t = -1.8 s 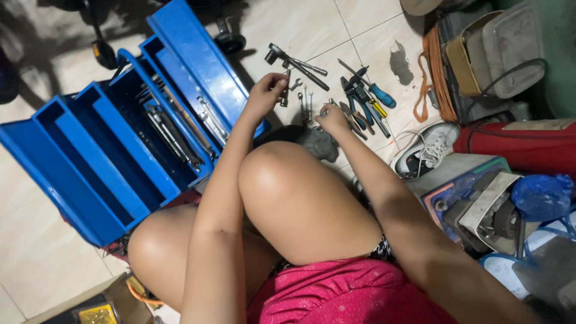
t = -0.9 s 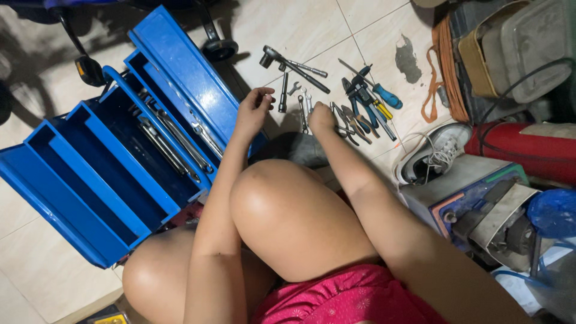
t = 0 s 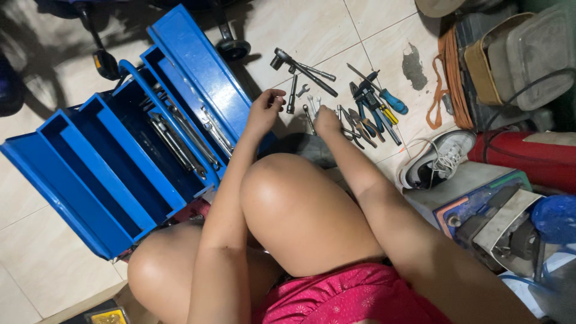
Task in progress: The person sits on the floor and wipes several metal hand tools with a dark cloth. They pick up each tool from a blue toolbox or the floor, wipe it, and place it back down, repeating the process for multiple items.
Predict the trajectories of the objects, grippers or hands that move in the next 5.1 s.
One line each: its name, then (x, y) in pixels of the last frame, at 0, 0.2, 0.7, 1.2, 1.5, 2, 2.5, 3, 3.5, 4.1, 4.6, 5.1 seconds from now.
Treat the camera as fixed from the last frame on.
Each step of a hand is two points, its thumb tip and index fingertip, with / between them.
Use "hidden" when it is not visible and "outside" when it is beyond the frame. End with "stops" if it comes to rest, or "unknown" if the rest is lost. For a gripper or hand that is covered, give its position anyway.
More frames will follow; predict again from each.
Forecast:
dark grey cloth: (306, 149) (306, 148) (297, 126) (198, 201) (176, 229) (174, 231) (184, 219) (204, 223) (180, 210) (185, 215) (173, 219) (169, 222)
silver combination wrench: (315, 112) (312, 113) (282, 99) (169, 169) (170, 198) (196, 209) (199, 202) (208, 203) (185, 197) (199, 197) (187, 189) (196, 185)
left hand: (281, 98)/(284, 94) (283, 99)/(286, 96) (278, 112)/(280, 104) (159, 202)/(171, 195) (158, 240)/(171, 232) (175, 248)/(178, 238) (173, 252)/(183, 241) (175, 254)/(182, 244) (165, 254)/(173, 246) (176, 256)/(187, 248) (168, 255)/(174, 245) (183, 254)/(191, 245)
right hand: (312, 116)/(318, 107) (314, 114)/(316, 110) (284, 128)/(289, 116) (179, 190)/(165, 182) (167, 215)/(151, 197) (179, 233)/(177, 223) (178, 213)/(169, 201) (201, 223)/(193, 211) (183, 188)/(174, 182) (176, 191)/(174, 190) (182, 211)/(178, 215) (168, 198)/(164, 197)

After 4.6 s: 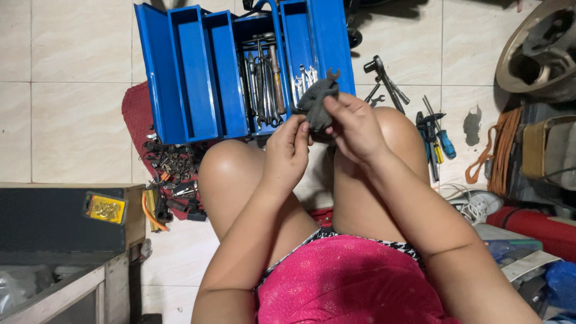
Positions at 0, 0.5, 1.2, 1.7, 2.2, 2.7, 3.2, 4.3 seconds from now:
dark grey cloth: (318, 104) (324, 99) (324, 99) (323, 110) (325, 102) (318, 102) (319, 107) (303, 133)
silver combination wrench: (318, 99) (330, 98) (334, 89) (324, 95) (331, 90) (333, 82) (327, 94) (304, 96)
left hand: (307, 124)/(309, 123) (316, 130)/(317, 132) (311, 129)/(321, 120) (312, 128)/(316, 128) (309, 126)/(313, 123) (303, 123)/(308, 117) (299, 124)/(307, 138) (298, 121)/(289, 109)
right hand: (331, 99)/(322, 103) (345, 77)/(336, 78) (334, 88)/(326, 91) (335, 88)/(326, 94) (338, 79)/(334, 86) (320, 102)/(317, 96) (332, 92)/(327, 86) (307, 127)/(305, 119)

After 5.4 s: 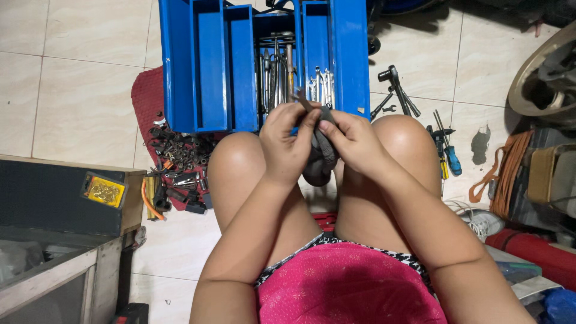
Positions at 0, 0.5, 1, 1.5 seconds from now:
silver combination wrench: (313, 110) (290, 96) (302, 99) (296, 98)
left hand: (315, 111)/(313, 106) (295, 101)/(302, 100) (312, 109)/(317, 107) (307, 105)/(312, 102)
right hand: (323, 124)/(317, 120) (320, 131)/(314, 123) (327, 122)/(321, 126) (320, 132)/(322, 135)

